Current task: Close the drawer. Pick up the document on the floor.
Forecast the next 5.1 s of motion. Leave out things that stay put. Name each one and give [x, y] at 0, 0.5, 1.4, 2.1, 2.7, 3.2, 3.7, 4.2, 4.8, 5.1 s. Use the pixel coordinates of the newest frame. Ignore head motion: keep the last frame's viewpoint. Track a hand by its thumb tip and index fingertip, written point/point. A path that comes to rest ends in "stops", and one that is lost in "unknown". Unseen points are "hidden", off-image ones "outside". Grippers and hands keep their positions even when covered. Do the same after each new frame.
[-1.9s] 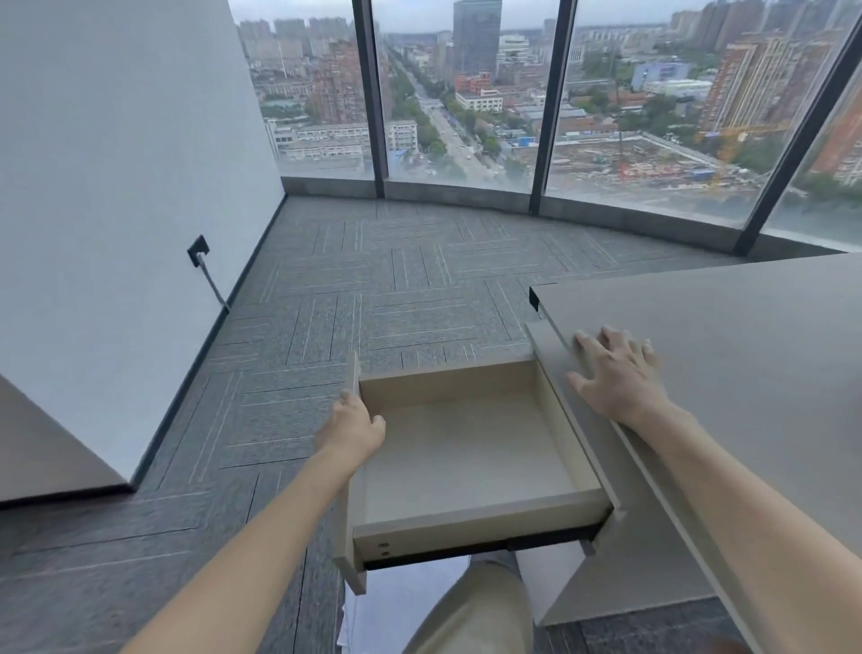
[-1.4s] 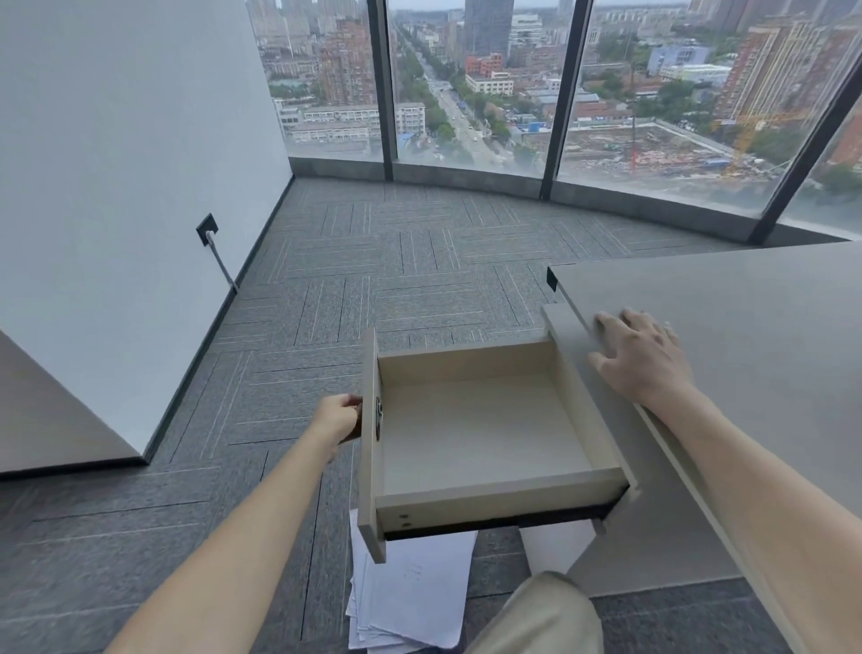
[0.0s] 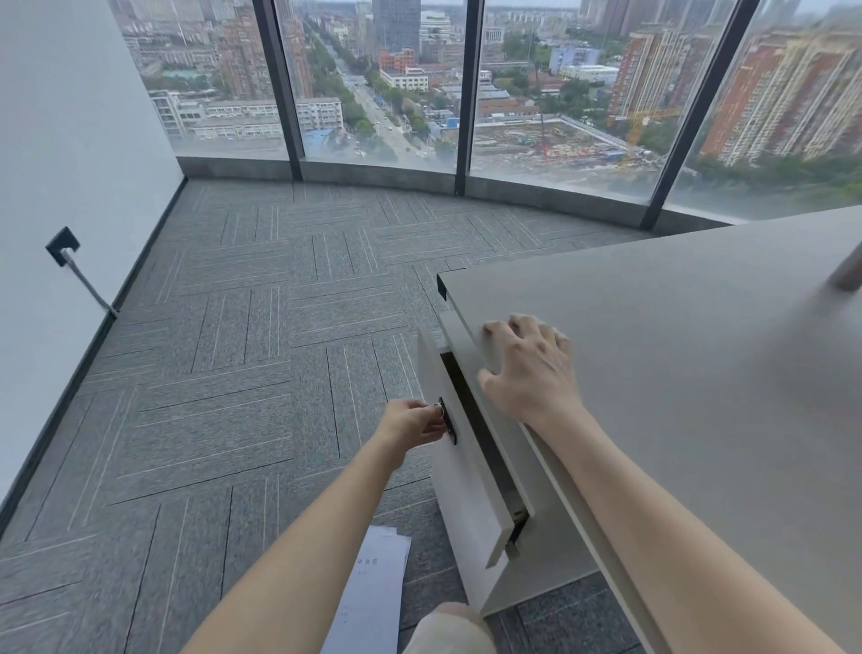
beige wooden drawer: [471, 448] [484, 441] [489, 440] [490, 422] stops
stack of white paper documents: [370, 593] [370, 593] [370, 593] [370, 593] [370, 593] [370, 593] [370, 593] [370, 593] [346, 600] [345, 597]
left hand: [441, 410]/[441, 417] [463, 406]/[460, 409] [460, 404]/[470, 407] [464, 411]/[466, 413] [444, 394]/[446, 405] [333, 418]/[334, 427] [220, 532]/[212, 522] [268, 561]/[259, 570] [270, 610]/[259, 611] [279, 612]/[279, 595]
right hand: [485, 372]/[488, 333] [485, 369]/[489, 334] [485, 371]/[489, 332] [486, 370]/[490, 332] [485, 371]/[490, 332] [421, 403]/[428, 373] [291, 532]/[311, 493] [332, 538]/[349, 530] [388, 586]/[406, 587] [378, 579]/[386, 573]

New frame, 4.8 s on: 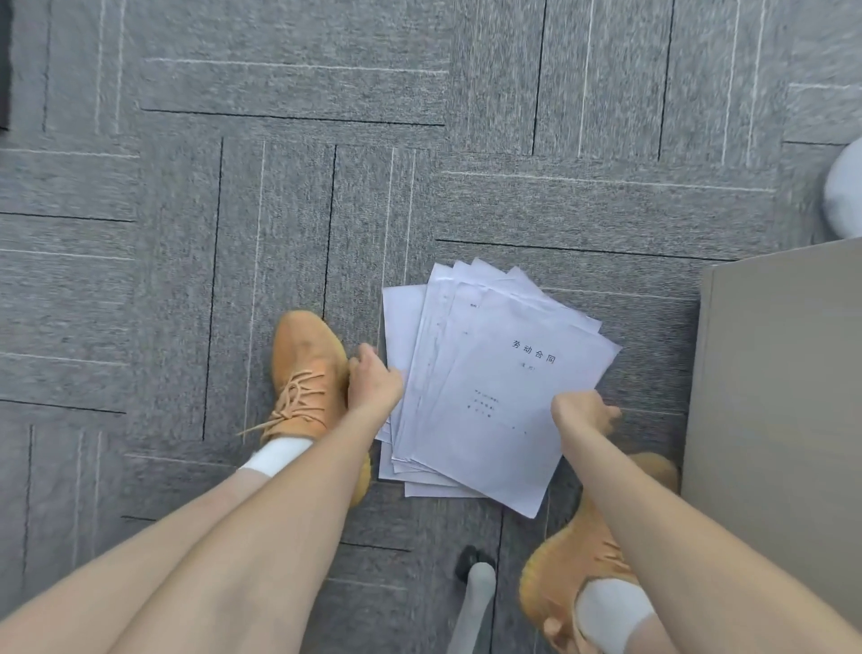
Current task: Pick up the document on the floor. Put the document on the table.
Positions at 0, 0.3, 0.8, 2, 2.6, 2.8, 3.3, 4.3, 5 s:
stack of white paper documents: [492, 387] [490, 381] [489, 381] [481, 395] [490, 381] [536, 327] hidden hidden hidden
left hand: [389, 372]/[374, 360] [401, 379]/[401, 349] [418, 382]/[404, 369] [440, 401]/[420, 397] [438, 371]/[436, 351] [430, 298]/[433, 278] unknown
right hand: [565, 408]/[584, 408] [551, 391]/[561, 380] [534, 401]/[578, 374] [532, 403]/[542, 405] [542, 376]/[554, 362] [628, 305]/[698, 273] unknown

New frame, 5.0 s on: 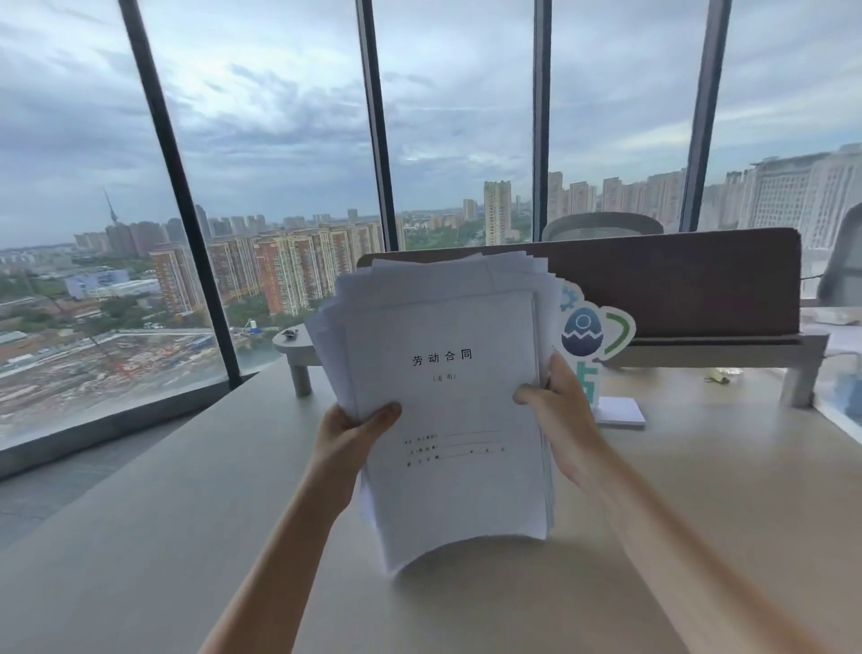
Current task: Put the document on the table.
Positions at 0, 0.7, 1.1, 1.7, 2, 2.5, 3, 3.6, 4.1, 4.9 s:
stack of white paper documents: [448, 409] [469, 434] [466, 416] [464, 401] [464, 404] [430, 432] [352, 456] [277, 463] [263, 448] [260, 442]
left hand: [402, 414]/[399, 398] [428, 438]/[426, 427] [430, 436]/[428, 456] [431, 461]/[434, 466] [432, 463]/[434, 465] [402, 462]/[409, 467] [310, 476]/[318, 481] [207, 473]/[209, 474] [203, 444]/[212, 446] [190, 440]/[198, 433]
right hand: [519, 401]/[516, 379] [530, 409]/[530, 374] [517, 416]/[523, 379] [518, 454]/[517, 431] [518, 460]/[520, 437] [505, 437]/[493, 442] [418, 451]/[412, 445] [339, 452]/[331, 438] [313, 449]/[312, 443] [301, 434]/[300, 440]

